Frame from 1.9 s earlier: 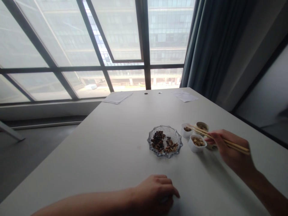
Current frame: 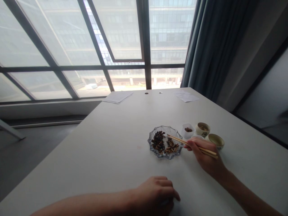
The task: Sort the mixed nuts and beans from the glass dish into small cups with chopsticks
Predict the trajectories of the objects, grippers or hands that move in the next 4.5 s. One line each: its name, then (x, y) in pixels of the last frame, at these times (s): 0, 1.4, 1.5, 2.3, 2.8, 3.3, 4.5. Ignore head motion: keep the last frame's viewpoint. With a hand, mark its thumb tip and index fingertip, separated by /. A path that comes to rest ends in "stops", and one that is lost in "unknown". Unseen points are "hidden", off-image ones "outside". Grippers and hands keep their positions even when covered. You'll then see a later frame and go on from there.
pair of wooden chopsticks: (192, 146) (220, 141) (206, 143) (219, 139) (185, 141) (186, 141) (189, 139)
right hand: (189, 141)/(187, 149) (212, 135)/(207, 138) (200, 138)/(198, 143) (214, 134)/(210, 137) (181, 136)/(179, 143) (182, 135)/(181, 143) (186, 132)/(183, 140)

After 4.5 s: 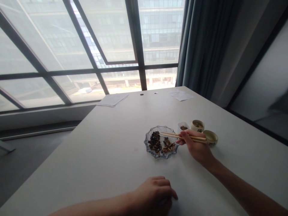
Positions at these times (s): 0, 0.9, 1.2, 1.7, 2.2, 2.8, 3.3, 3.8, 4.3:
pair of wooden chopsticks: (184, 137) (213, 133) (181, 140) (181, 141) (194, 142) (204, 136) (190, 138) (179, 141) (179, 142)
right hand: (180, 131)/(179, 139) (205, 127)/(204, 133) (178, 138)/(178, 144) (178, 141)/(176, 144) (189, 138)/(186, 142) (199, 131)/(195, 134) (185, 135)/(184, 140) (175, 139)/(175, 146) (175, 139)/(175, 147)

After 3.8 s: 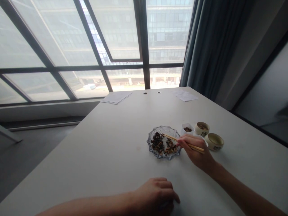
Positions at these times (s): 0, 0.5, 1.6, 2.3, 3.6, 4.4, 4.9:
pair of wooden chopsticks: (183, 143) (184, 143) (182, 142) (223, 141) (216, 136) (201, 143) (194, 147)
right hand: (179, 140)/(178, 147) (179, 140)/(179, 149) (176, 137)/(174, 143) (215, 133)/(210, 135) (211, 129)/(207, 133) (195, 136)/(192, 142) (188, 141)/(190, 154)

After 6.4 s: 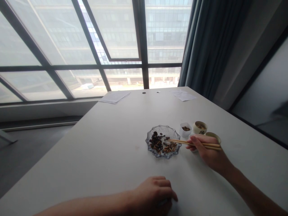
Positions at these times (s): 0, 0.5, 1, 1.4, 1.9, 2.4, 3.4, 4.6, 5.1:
pair of wooden chopsticks: (194, 144) (195, 142) (193, 144) (198, 142) (217, 129) (195, 143) (211, 136) (194, 141) (214, 132)
right hand: (189, 137)/(188, 146) (187, 138)/(189, 149) (186, 139)/(189, 150) (191, 137)/(190, 145) (209, 123)/(207, 129) (186, 138)/(188, 148) (200, 131)/(199, 137) (186, 138)/(190, 148) (204, 125)/(202, 133)

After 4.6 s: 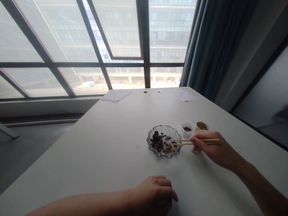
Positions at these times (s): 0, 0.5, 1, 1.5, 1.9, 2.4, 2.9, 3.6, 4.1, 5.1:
pair of wooden chopsticks: (196, 142) (217, 133) (199, 143) (195, 146) (222, 131) (195, 147) (211, 140) (199, 143) (193, 141) (195, 144)
right hand: (188, 138)/(192, 148) (207, 126)/(204, 133) (193, 135)/(191, 143) (189, 138)/(187, 148) (215, 122)/(211, 129) (187, 140)/(187, 150) (202, 131)/(199, 138) (187, 138)/(191, 150) (183, 136)/(186, 146) (184, 139)/(191, 152)

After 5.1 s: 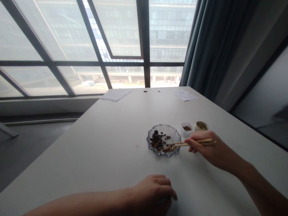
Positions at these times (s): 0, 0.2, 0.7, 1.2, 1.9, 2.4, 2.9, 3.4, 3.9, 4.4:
pair of wooden chopsticks: (194, 143) (192, 143) (192, 141) (221, 129) (195, 146) (219, 129) (195, 144) (212, 137) (204, 144) (199, 146)
right hand: (184, 138)/(191, 152) (182, 137)/(190, 151) (183, 137)/(186, 146) (209, 122)/(207, 128) (186, 140)/(187, 149) (209, 122)/(206, 129) (187, 137)/(186, 146) (204, 126)/(200, 135) (196, 134)/(193, 142) (193, 136)/(190, 143)

